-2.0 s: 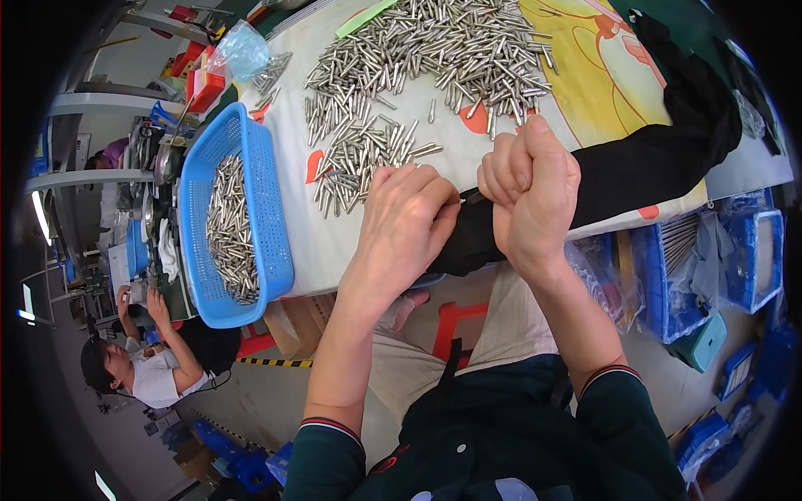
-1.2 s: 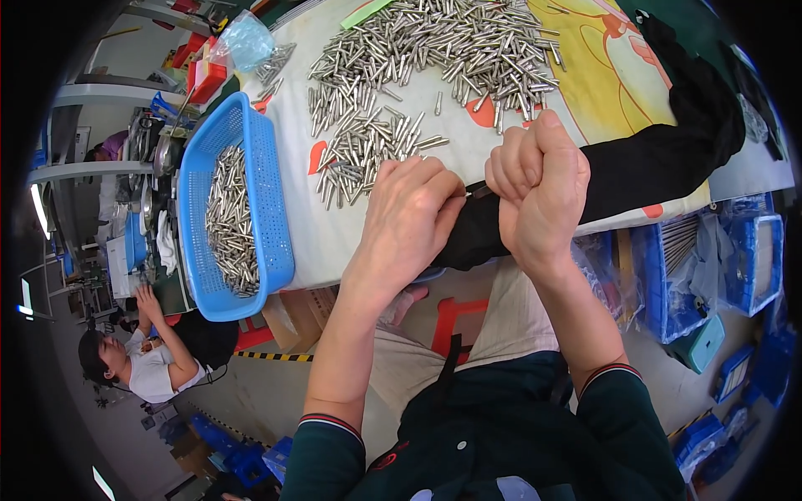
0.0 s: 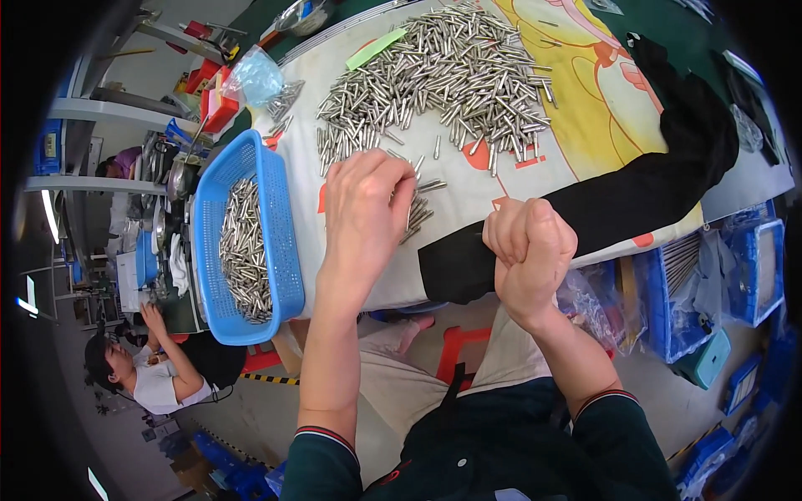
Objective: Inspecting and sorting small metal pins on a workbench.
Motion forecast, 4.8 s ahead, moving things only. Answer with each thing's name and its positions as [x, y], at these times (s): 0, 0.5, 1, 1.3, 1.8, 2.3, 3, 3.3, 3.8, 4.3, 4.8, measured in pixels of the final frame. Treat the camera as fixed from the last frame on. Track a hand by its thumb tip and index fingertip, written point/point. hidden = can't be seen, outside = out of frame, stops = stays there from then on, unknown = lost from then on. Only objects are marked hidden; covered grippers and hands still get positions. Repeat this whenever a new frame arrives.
small knife with taped handle: hidden hidden hidden hidden [485, 239] [487, 239] [475, 237] [474, 240] [472, 245] [470, 249] hidden
few silver metal pins: hidden hidden hidden hidden [478, 156] [460, 239] [463, 237] [456, 242] [447, 250] [457, 248] [458, 249]
left hand: [402, 183]/[402, 183] [445, 150]/[464, 142] [453, 157]/[467, 151] [460, 156]/[471, 147] [462, 158]/[465, 150] [443, 246]/[440, 239] [446, 246]/[443, 238] [448, 245]/[443, 247] [433, 253]/[430, 245] [441, 255]/[438, 251] [439, 256]/[437, 250]
right hand: [538, 204]/[518, 255] [553, 207]/[527, 258] [553, 209]/[525, 258] [548, 204]/[526, 255] [550, 206]/[524, 257] [563, 177]/[543, 239] [531, 166]/[522, 226] [477, 174]/[480, 231] [511, 165]/[504, 225] [520, 165]/[515, 230] unknown

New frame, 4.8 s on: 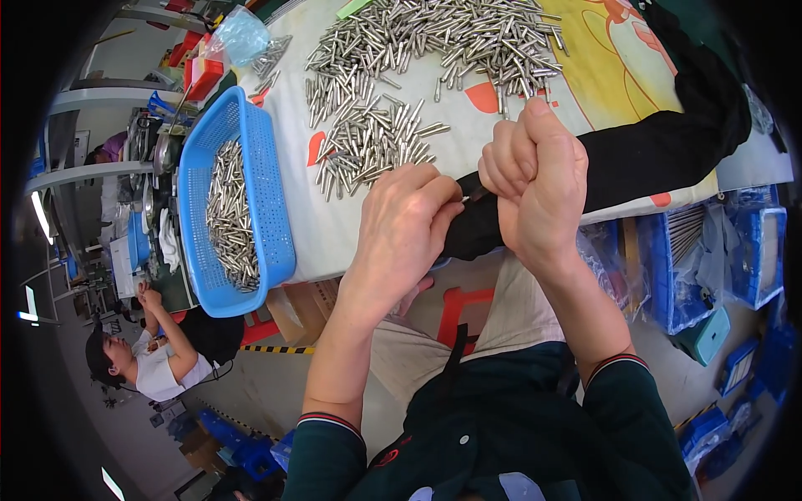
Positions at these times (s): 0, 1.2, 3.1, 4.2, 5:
few silver metal pins: hidden hidden hidden [460, 113] [460, 209]
left hand: [444, 206]/[442, 200] [448, 206]/[445, 197] [445, 89]/[457, 80] [438, 123]/[441, 110] [446, 222]/[448, 208]

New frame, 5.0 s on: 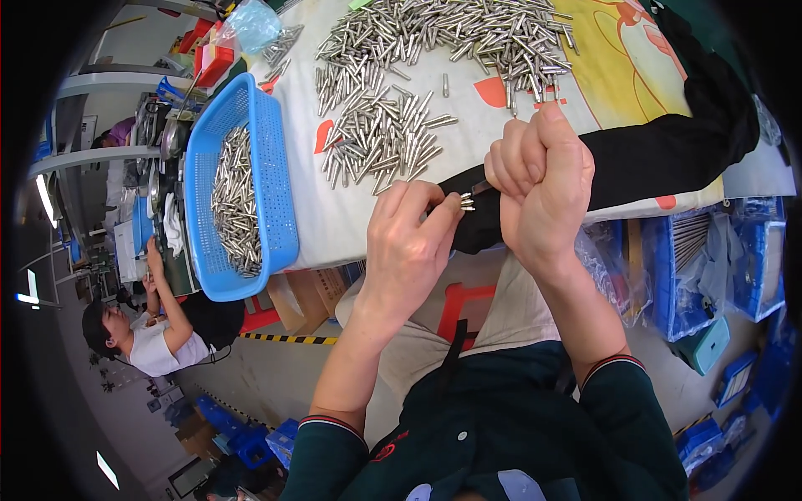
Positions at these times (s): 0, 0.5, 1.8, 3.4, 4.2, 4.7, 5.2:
small knife with taped handle: [481, 187] [478, 185] [482, 193] [490, 200] [505, 191] [513, 183] hidden
few silver metal pins: [465, 202] [465, 201] [464, 201] [465, 198] [464, 194] [467, 183] hidden
left hand: [450, 214]/[452, 200] [452, 223]/[453, 198] [467, 255]/[449, 200] [452, 207]/[450, 200] [447, 202]/[448, 196] [446, 192]/[446, 187] [380, 165]/[368, 157]
right hand: [550, 107]/[539, 175] [534, 96]/[529, 169] [542, 106]/[538, 176] [566, 128]/[549, 192] [581, 128]/[562, 191] [588, 112]/[581, 165] [627, 73]/[617, 103]

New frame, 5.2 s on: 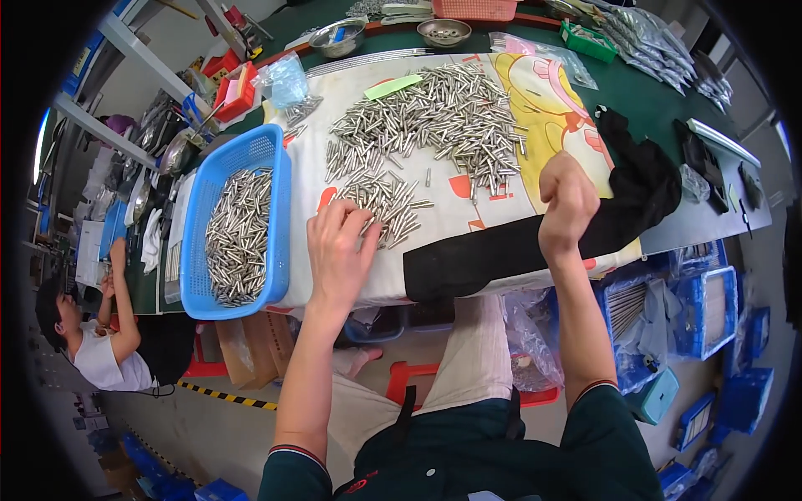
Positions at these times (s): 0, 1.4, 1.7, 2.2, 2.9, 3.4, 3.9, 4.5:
left hand: [373, 229]/[366, 221] [379, 240]/[378, 237] [373, 253]/[375, 251] [401, 242]/[404, 234] [370, 250]/[370, 249] [362, 245]/[364, 240] [368, 246]/[370, 240] [364, 252]/[367, 245]
right hand: [557, 172]/[549, 193] [417, 227]/[411, 213] [425, 223]/[430, 215] [438, 222]/[436, 215] [434, 213]/[436, 208] [443, 216]/[449, 214] [440, 210]/[442, 207] [418, 210]/[422, 213]

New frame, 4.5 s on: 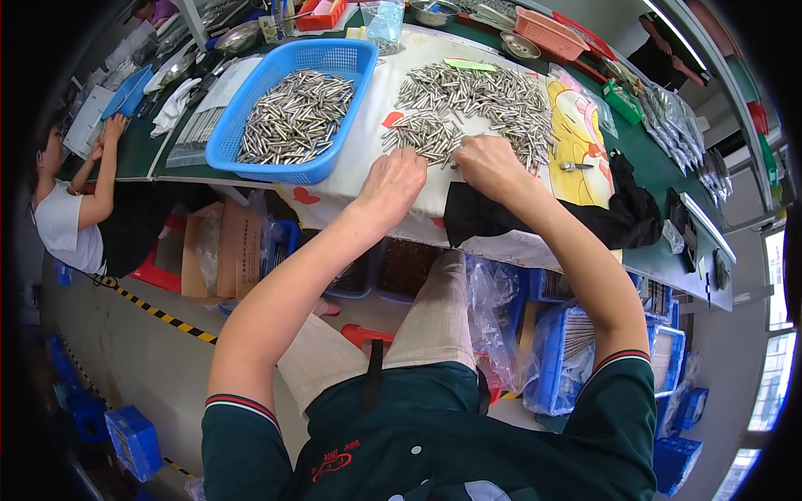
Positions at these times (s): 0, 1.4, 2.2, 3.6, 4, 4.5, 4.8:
left hand: [404, 177]/[409, 172] [445, 94]/[447, 89] [447, 92]/[454, 85] [452, 101]/[455, 100] [451, 98]/[459, 100] stops
right hand: [462, 161]/[463, 165] [455, 99]/[456, 92] [456, 101]/[457, 87] [457, 104]/[456, 111] stops

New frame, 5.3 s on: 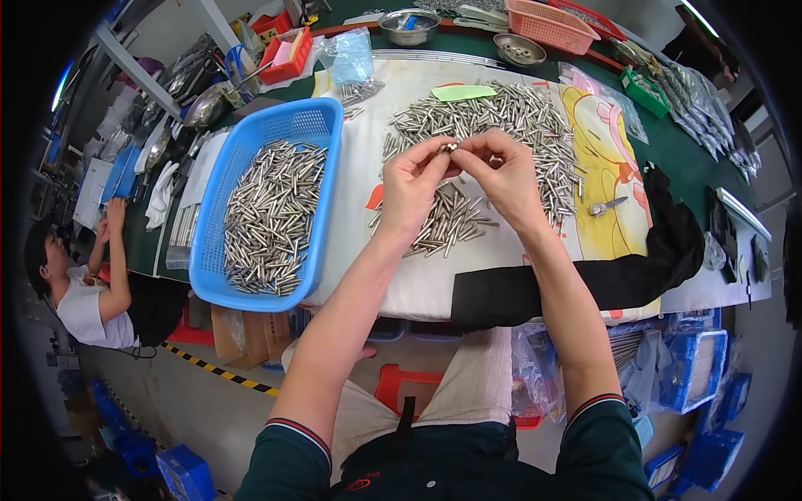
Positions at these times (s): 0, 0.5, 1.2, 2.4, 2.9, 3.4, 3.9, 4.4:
small bunch of silver metal pins: [449, 148] [456, 164] [456, 171] hidden hidden hidden hidden hidden
silver metal pin: hidden hidden hidden hidden hidden [387, 217] [385, 238] [383, 232]
left hand: [443, 154]/[452, 140] [442, 162]/[456, 167] [441, 168]/[459, 175] [308, 171]/[292, 152] [358, 234]/[366, 216] [374, 229]/[382, 212] [389, 242]/[380, 232] [385, 241]/[381, 235]
right hand: [453, 157]/[457, 154] [455, 157]/[464, 171] [459, 162]/[468, 168] [452, 166]/[452, 164] [491, 185]/[485, 182] [488, 192]/[485, 189] [487, 176]/[486, 170] [491, 190]/[492, 184]

